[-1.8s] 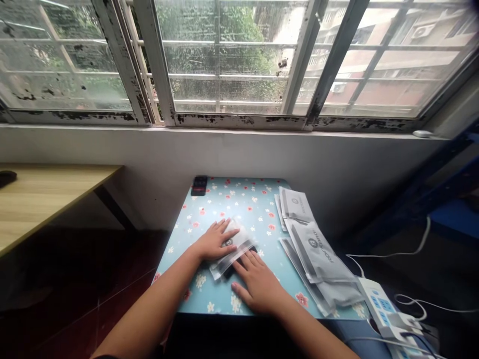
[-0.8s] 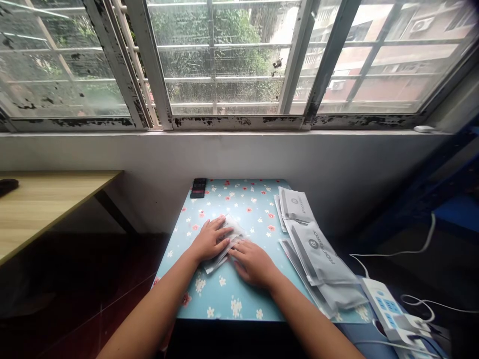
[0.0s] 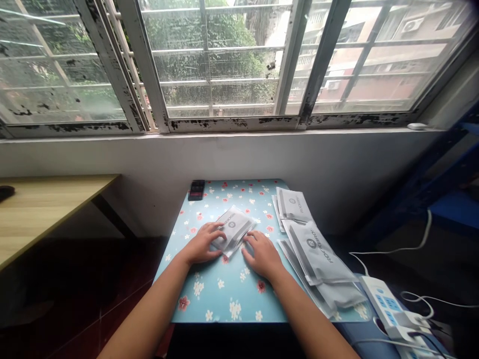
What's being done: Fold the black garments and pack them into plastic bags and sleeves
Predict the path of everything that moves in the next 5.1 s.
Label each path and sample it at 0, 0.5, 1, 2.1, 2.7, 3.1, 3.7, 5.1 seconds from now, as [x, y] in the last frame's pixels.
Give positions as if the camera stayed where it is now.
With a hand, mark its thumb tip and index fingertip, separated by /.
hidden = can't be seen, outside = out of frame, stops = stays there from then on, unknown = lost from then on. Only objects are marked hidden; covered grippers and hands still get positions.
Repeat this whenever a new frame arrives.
frosted zip bag with logo: [233, 232] [236, 225] [238, 229] [227, 240] [263, 207] [294, 217] [296, 229] [296, 229]
frosted zip bag with logo: [317, 252] [317, 252] [317, 252] [317, 252] [317, 252] [317, 252] [317, 252] [254, 298]
left hand: [220, 252]/[226, 241] [235, 250]/[236, 253] [234, 249]/[234, 255] [199, 218]/[197, 223] [197, 216]/[205, 218] [198, 217]/[207, 220] [203, 219]/[211, 224] outside/[256, 331]
right hand: [244, 249]/[243, 241] [241, 250]/[238, 250] [242, 248]/[240, 251] [241, 255]/[238, 235] [284, 223]/[273, 208] [310, 234]/[292, 220] [323, 286]/[322, 263] [269, 320]/[257, 320]

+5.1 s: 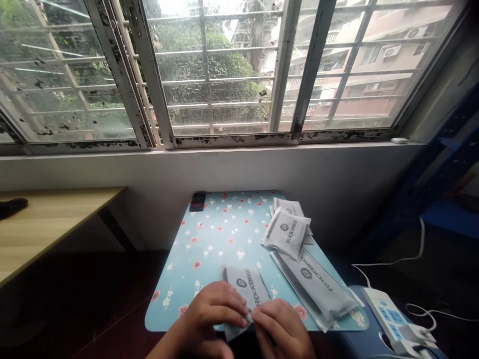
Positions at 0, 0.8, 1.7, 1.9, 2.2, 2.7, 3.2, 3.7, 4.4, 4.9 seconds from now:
frosted zip bag with logo: [248, 293] [235, 299] [239, 285] [237, 283] [237, 284] [232, 306] [193, 285] [185, 281] stops
black fabric garment: hidden hidden hidden hidden hidden hidden [246, 302] [237, 293] [227, 241] [235, 238]
left hand: outside/[251, 327] [254, 333]/[265, 322] [204, 300]/[214, 294] [205, 302]/[214, 295] [216, 312]/[228, 304] [230, 312]/[235, 284] [202, 284]/[196, 263] [209, 289]/[241, 277] [164, 237]/[188, 236] [198, 236]/[204, 226]
right hand: [264, 320]/[253, 319] [264, 336]/[256, 333] [283, 293]/[281, 296] [280, 292]/[279, 293] [260, 308]/[246, 296] [243, 307]/[234, 303] [266, 298]/[252, 285] [243, 303]/[238, 287] [263, 234]/[261, 228] [270, 248]/[266, 247]

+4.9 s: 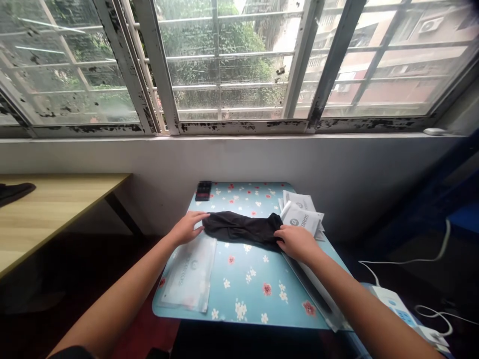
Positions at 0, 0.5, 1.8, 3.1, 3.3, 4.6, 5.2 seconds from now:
frosted zip bag with logo: [318, 287] [318, 287] [318, 287] [317, 301] [285, 299] [282, 294] [279, 308]
black fabric garment: [242, 229] [243, 218] [242, 215] [242, 220] stops
black fabric garment: hidden hidden hidden hidden hidden [282, 292] [295, 328]
left hand: [204, 226]/[210, 216] [210, 199]/[209, 201] [226, 229]/[224, 216] [226, 265]/[230, 255] outside/[290, 319] [247, 283]/[250, 284] [282, 339]/[285, 310]
right hand: [279, 241]/[274, 240] [271, 195]/[272, 194] [278, 222]/[276, 215] [351, 358]/[340, 350] [316, 358]/[306, 352] [325, 309]/[319, 304] [304, 321]/[288, 307]

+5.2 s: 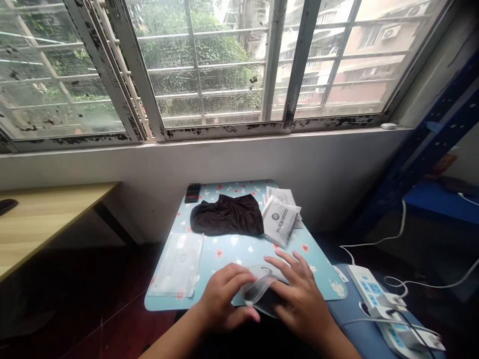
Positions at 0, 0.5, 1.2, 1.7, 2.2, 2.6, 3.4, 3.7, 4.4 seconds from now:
frosted zip bag with logo: [258, 286] [207, 239] [178, 266] stops
black fabric garment: [268, 297] [334, 279] [248, 289] [221, 288] [217, 261] [229, 224] [229, 217] stops
left hand: [257, 307]/[258, 283] [184, 257]/[194, 242] [183, 288]/[221, 272] [195, 292]/[218, 283] [170, 267]/[201, 256] [163, 214]/[175, 215] [199, 201]/[195, 205] [199, 209]/[196, 205] [191, 236]/[193, 230]
right hand: [278, 293]/[264, 283] [340, 267]/[342, 248] [250, 279]/[249, 259] [261, 255]/[256, 244] [262, 237]/[260, 230] [263, 214]/[265, 207] [254, 186]/[257, 186] [241, 215]/[242, 215] [264, 228]/[262, 215]

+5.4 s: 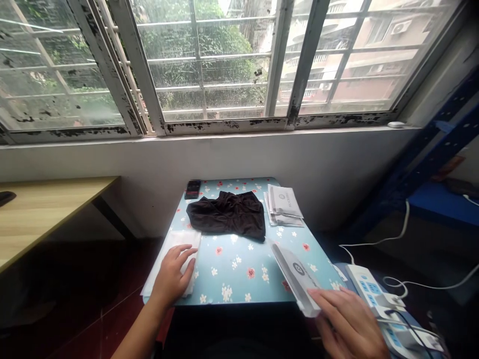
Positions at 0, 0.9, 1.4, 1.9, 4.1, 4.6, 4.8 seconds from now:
frosted zip bag with logo: [296, 279] [257, 286] [277, 288] [263, 285] [179, 263] stops
black fabric garment: hidden hidden hidden [263, 285] [294, 291] [247, 301] [226, 299]
left hand: [193, 259]/[198, 251] [282, 307]/[287, 298] [237, 269]/[241, 270] [228, 278]/[232, 276] [211, 298]/[222, 270] [189, 277]/[233, 270] unknown
right hand: [322, 314]/[310, 297] [289, 300]/[280, 294] [314, 297]/[310, 296] [297, 289]/[295, 279] [292, 288]/[294, 267] [286, 284]/[278, 259] [288, 258]/[281, 243]

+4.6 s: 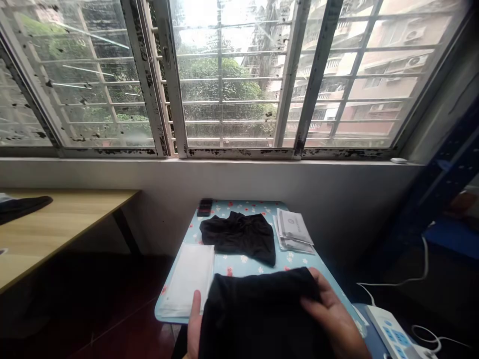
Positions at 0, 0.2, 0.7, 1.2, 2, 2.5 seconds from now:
black fabric garment: [262, 314] [241, 313] [234, 249] [241, 235] stops
right hand: [298, 296]/[290, 277] [299, 275]/[292, 263] [280, 242]/[283, 239] [274, 255]/[272, 252] [246, 218]/[252, 226] [250, 214]/[248, 208]

